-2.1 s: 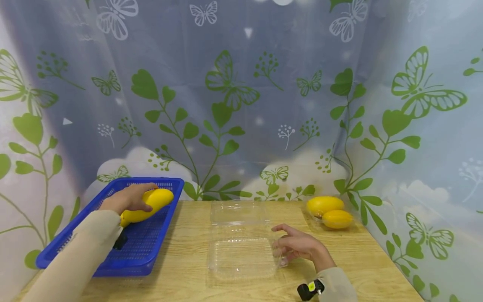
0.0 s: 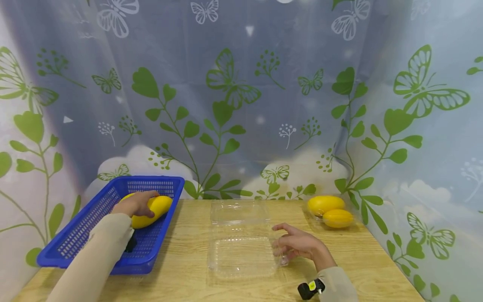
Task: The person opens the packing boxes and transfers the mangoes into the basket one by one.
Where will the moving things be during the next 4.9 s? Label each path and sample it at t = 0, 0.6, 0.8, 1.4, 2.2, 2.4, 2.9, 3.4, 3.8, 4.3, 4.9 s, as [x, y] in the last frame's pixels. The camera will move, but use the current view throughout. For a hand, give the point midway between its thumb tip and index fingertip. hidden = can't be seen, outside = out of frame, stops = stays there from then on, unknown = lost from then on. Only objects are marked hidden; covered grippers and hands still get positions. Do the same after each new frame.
left hand: [160, 204] [161, 203] [161, 203] [161, 201] [161, 200] [163, 196] [177, 186] [200, 192] [214, 214] [215, 221] [213, 222]

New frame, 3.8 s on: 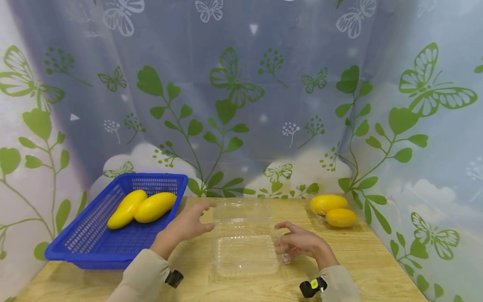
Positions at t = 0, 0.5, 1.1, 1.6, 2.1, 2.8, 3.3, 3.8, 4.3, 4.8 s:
empty clear plastic clamshell box: [244, 238] [244, 238] [244, 238] [244, 238] [244, 238] [243, 238] [242, 238] [237, 234] [234, 234] [226, 232]
left hand: [217, 212] [218, 218] [216, 220] [215, 222] [215, 223] [212, 226] [213, 229] [208, 223] [203, 221] [196, 226]
right hand: [275, 229] [275, 229] [275, 230] [275, 230] [275, 230] [274, 230] [273, 230] [268, 227] [264, 227] [254, 226]

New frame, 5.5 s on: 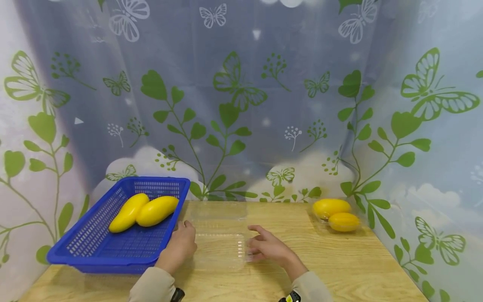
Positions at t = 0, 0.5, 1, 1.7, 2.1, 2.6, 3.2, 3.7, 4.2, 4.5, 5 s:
clear plastic box with two mangoes: [336, 216] [336, 216] [336, 216] [336, 216] [335, 215] [325, 219] [313, 223] [306, 227] [300, 230] [299, 232] [296, 234]
left hand: [193, 229] [202, 222] [220, 219] [232, 222] [231, 223] [237, 224] [245, 222] [252, 222] [260, 227] [266, 229] [274, 230]
right hand: [249, 230] [256, 228] [304, 210] [352, 203] [350, 206] [340, 211] [329, 216] [322, 219] [317, 219] [315, 222] [312, 223]

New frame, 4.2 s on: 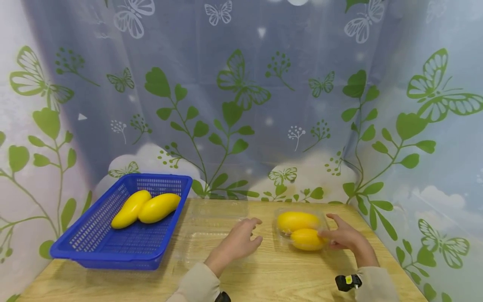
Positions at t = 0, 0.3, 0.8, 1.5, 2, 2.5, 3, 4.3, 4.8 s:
clear plastic box with two mangoes: [302, 230] [301, 232] [297, 234] [295, 236] [294, 236] stops
left hand: [262, 226] [268, 228] [275, 230] [279, 234] [277, 235] stops
right hand: [319, 220] [317, 222] [314, 223] [312, 224] [310, 225] [309, 225] [309, 225] [303, 229] [301, 231]

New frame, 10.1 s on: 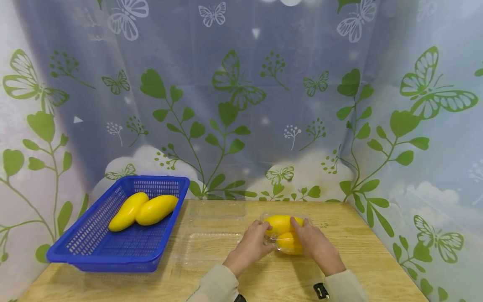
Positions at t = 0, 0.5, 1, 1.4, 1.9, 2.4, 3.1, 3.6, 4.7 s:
right hand: [295, 227] [295, 227] [296, 228] [301, 226] [301, 230] [300, 229] [313, 218] [314, 222] [309, 226]

